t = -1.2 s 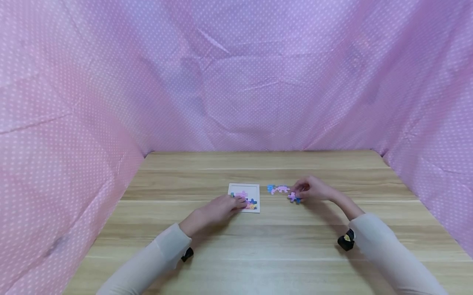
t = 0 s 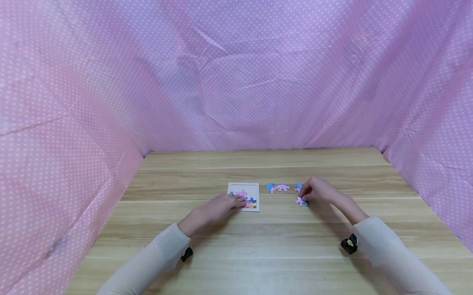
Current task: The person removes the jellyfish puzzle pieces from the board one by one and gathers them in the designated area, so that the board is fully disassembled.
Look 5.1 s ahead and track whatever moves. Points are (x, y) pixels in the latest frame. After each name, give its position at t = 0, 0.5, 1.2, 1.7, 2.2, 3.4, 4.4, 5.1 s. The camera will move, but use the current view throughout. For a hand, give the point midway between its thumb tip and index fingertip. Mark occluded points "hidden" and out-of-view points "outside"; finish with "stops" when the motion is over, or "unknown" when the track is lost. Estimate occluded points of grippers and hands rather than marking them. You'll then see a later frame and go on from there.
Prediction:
pink and purple puzzle piece: (242, 194) (242, 194) (242, 194) (242, 194) (242, 194) (241, 194) (254, 193) (267, 194)
right hand: (301, 201) (302, 198) (285, 188) (266, 189) (250, 194) (241, 195) (253, 189) (267, 190)

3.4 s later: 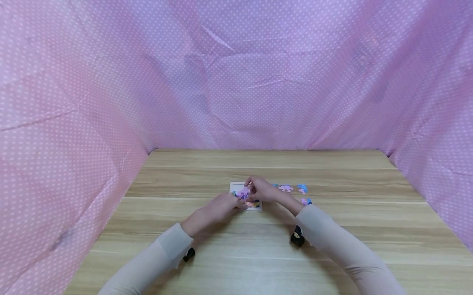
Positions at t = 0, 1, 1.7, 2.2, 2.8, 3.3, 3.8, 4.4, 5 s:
pink and purple puzzle piece: (245, 193) (258, 193) (271, 195) (281, 197) (292, 201) stops
right hand: (245, 194) (257, 189) (271, 191) (280, 193) (290, 198) (290, 200) (290, 199) (280, 194) (261, 191)

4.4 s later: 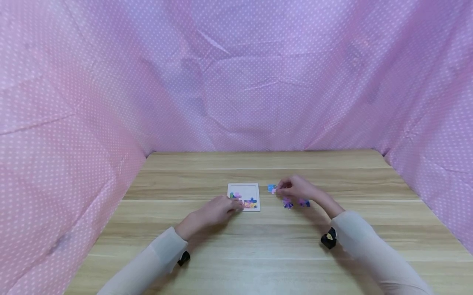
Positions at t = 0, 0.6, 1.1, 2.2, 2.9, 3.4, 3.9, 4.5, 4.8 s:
green and pink puzzle piece: (235, 196) (235, 196) (235, 196) (236, 196) (236, 195) (239, 191) (249, 191) (263, 197) (269, 201)
right hand: (277, 194) (258, 192) (244, 193) (235, 199) (234, 196) (237, 191) (249, 191) (263, 196) (270, 200)

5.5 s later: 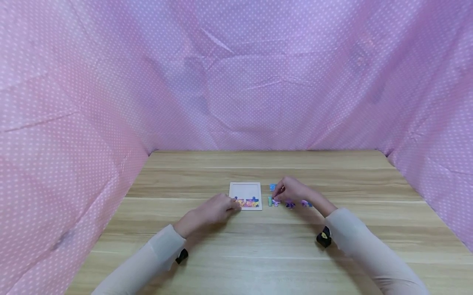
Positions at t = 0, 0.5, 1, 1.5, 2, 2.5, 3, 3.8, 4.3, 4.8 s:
yellow and blue corner puzzle piece: (255, 203) (255, 203) (255, 203) (255, 203) (255, 202) (257, 199) (263, 199) (278, 203) (296, 210) (305, 214)
right hand: (273, 201) (269, 196) (256, 195) (250, 200) (250, 202) (253, 200) (261, 196) (278, 200) (295, 205) (304, 209)

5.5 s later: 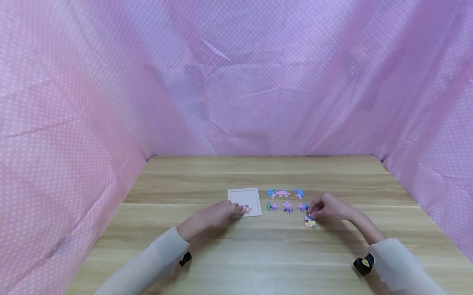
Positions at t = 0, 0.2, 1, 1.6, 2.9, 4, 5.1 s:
right hand: (309, 218) (309, 219) (306, 213) (289, 202) (247, 202) (243, 211) (244, 212)

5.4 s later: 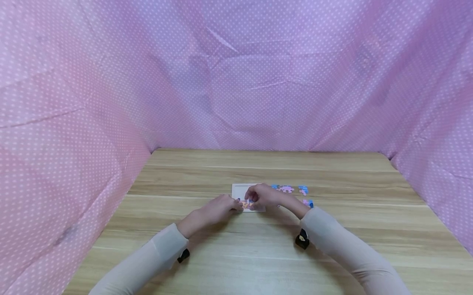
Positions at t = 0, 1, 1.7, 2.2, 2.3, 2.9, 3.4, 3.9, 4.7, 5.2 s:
orange and pink puzzle piece: (248, 205) (249, 203) (262, 198) (280, 204) (283, 206) (294, 216) stops
right hand: (247, 207) (249, 205) (261, 197) (280, 203) (282, 205) (294, 216) (294, 218) (293, 215) (270, 201) (252, 198)

